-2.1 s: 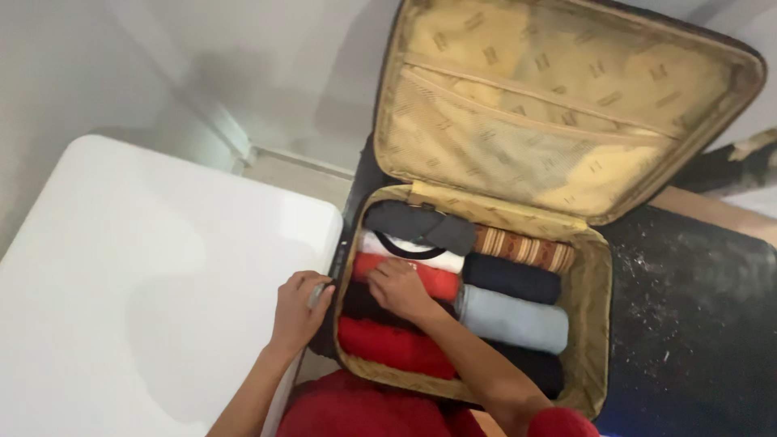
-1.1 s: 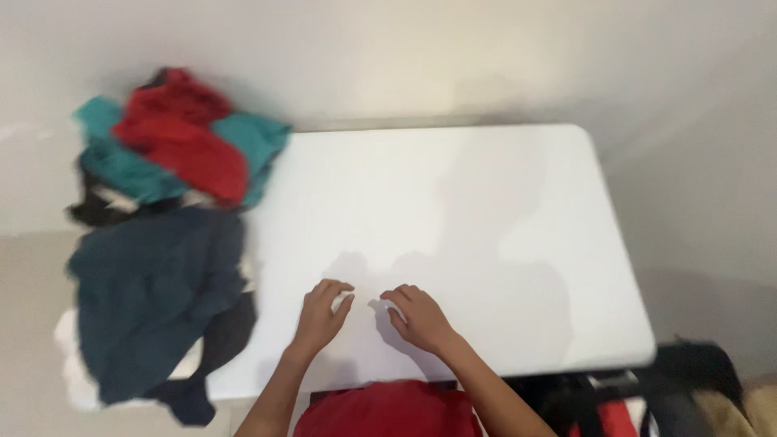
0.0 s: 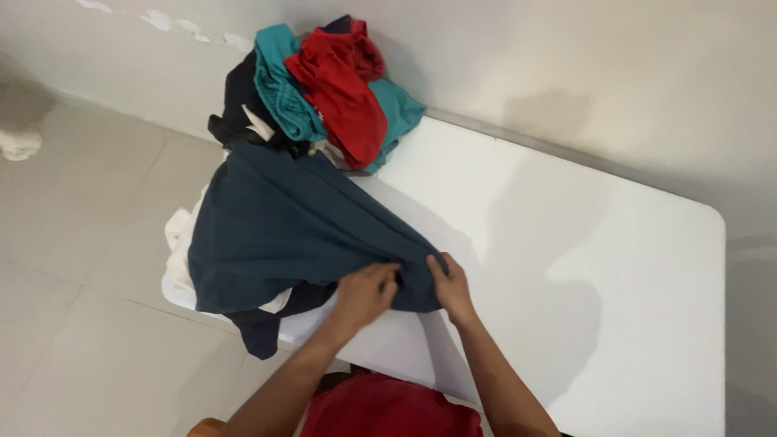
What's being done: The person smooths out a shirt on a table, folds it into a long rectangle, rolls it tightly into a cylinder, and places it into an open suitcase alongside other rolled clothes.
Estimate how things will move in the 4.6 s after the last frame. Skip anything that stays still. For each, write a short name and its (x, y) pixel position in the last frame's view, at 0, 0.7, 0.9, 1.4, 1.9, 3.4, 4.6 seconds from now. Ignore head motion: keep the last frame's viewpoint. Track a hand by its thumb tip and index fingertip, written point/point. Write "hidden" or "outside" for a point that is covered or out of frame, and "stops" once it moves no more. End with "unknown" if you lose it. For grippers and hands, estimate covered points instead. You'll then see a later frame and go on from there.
dark blue T-shirt: (303, 231) (394, 260) (445, 270) (501, 283) (528, 303) (528, 266) (707, 45)
left hand: (389, 276)/(393, 262) (393, 336)/(389, 305) (390, 333)/(391, 321) (521, 329)/(519, 330) (499, 227)/(509, 209) (407, 212)/(410, 210) outside
right hand: (430, 257)/(425, 262) (571, 278)/(577, 273) (624, 281)/(631, 278) (551, 320)/(534, 328) (570, 380)/(556, 377) (655, 342)/(649, 333) outside

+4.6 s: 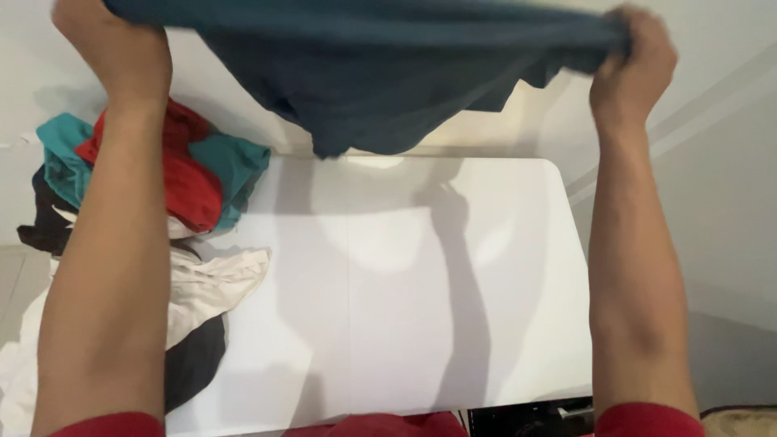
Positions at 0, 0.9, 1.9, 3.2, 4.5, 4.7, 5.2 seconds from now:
dark blue T-shirt: (376, 67) (378, 242) (368, 281) (397, 213) (393, 242) (397, 276) (389, 273)
left hand: (141, 18)/(134, 4) (273, 381)/(288, 363) (250, 187)/(253, 164) (269, 200)/(255, 208) (251, 257)/(238, 247) (273, 332)/(247, 320) (224, 316)/(226, 309)
right hand: (617, 59)/(609, 29) (541, 325)/(530, 315) (550, 237)/(544, 233) (530, 232)/(525, 235) (566, 303)/(566, 299) (558, 343)/(562, 338) (521, 343)/(547, 319)

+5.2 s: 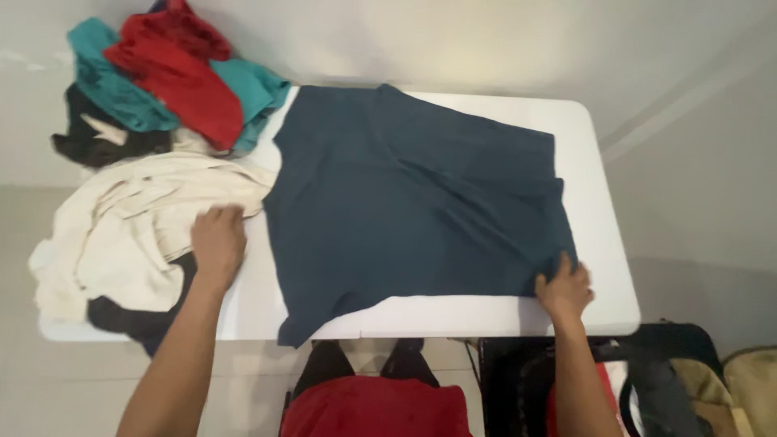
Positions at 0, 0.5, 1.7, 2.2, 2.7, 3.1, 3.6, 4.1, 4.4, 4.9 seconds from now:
dark blue T-shirt: (407, 206) (415, 205) (411, 208) (406, 214) (400, 220) (405, 220) (413, 218) (411, 228) (407, 230) (416, 205)
left hand: (244, 220)/(246, 215) (241, 210)/(221, 179) (260, 289)/(265, 289) (279, 318)/(271, 303) (258, 318)/(258, 306) (260, 331)/(256, 327) (295, 273)/(283, 247) (290, 244)/(279, 233) (323, 153)/(316, 139) (342, 127)/(325, 106)
right hand: (538, 280)/(568, 257) (514, 279)/(537, 257) (569, 299)/(582, 305) (433, 308)/(436, 306) (348, 307)/(352, 303) (374, 370)/(373, 340) (530, 304)/(549, 274) (558, 251)/(568, 238) (525, 175)/(538, 158) (519, 143)/(538, 128)

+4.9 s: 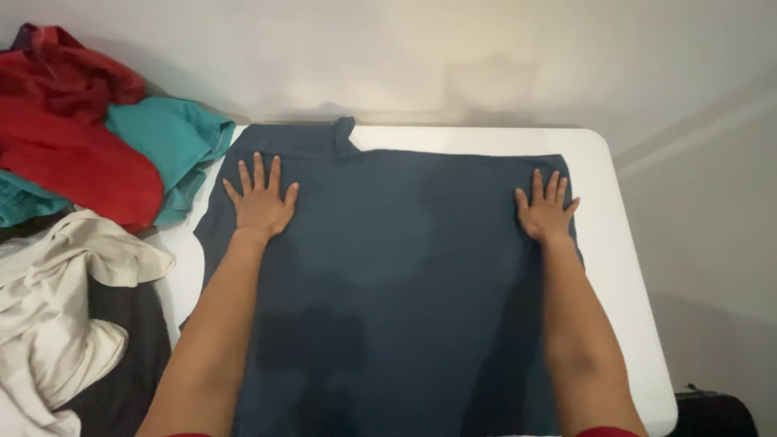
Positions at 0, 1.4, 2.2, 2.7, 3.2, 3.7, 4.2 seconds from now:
left hand: (298, 187)/(275, 158) (291, 147)/(276, 130) (388, 156)/(375, 126) (386, 154)/(379, 127) (423, 259)/(416, 222) (441, 416)/(454, 370) (441, 425)/(455, 381)
right hand: (518, 192)/(539, 172) (453, 150)/(469, 140) (420, 171)/(426, 139) (530, 157)/(550, 135) (512, 225)/(526, 197) (534, 280)/(556, 257) (524, 298)/(555, 276)

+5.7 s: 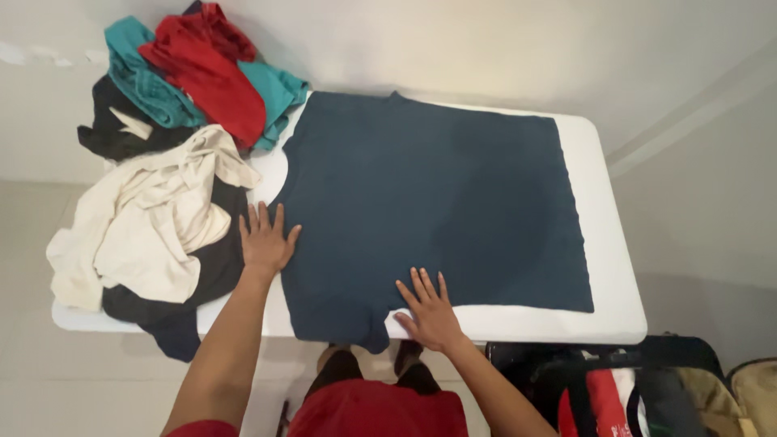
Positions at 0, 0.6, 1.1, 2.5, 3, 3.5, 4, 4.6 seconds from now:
left hand: (298, 227)/(279, 203) (302, 312)/(287, 312) (293, 318)/(282, 320) (313, 193)/(295, 171) (340, 181)/(323, 159) (437, 247)/(434, 214) (452, 330)/(468, 306) (332, 275)/(319, 244)
right hand: (396, 312)/(400, 279) (372, 331)/(387, 329) (389, 350)/(399, 334) (472, 260)/(496, 241) (438, 275)/(460, 253) (447, 308)/(470, 285) (541, 276)/(568, 266) (550, 305)/(581, 291)

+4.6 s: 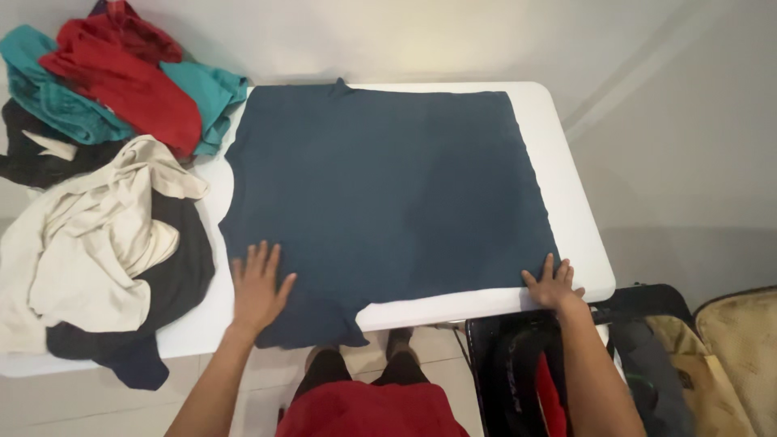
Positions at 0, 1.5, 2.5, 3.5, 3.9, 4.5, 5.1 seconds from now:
dark blue T-shirt: (388, 197) (382, 209) (383, 168) (389, 222) stops
left hand: (296, 275)/(279, 245) (235, 320)/(236, 310) (237, 212)/(227, 216) (234, 326)/(218, 337) (246, 315)/(248, 293) (242, 299)/(242, 289) (260, 234)/(263, 234)
right hand: (523, 273)/(551, 254) (560, 279)/(559, 272) (543, 209)/(558, 210) (561, 279)/(583, 276) (406, 297)/(398, 283) (328, 330)/(323, 320) (317, 284)/(315, 260)

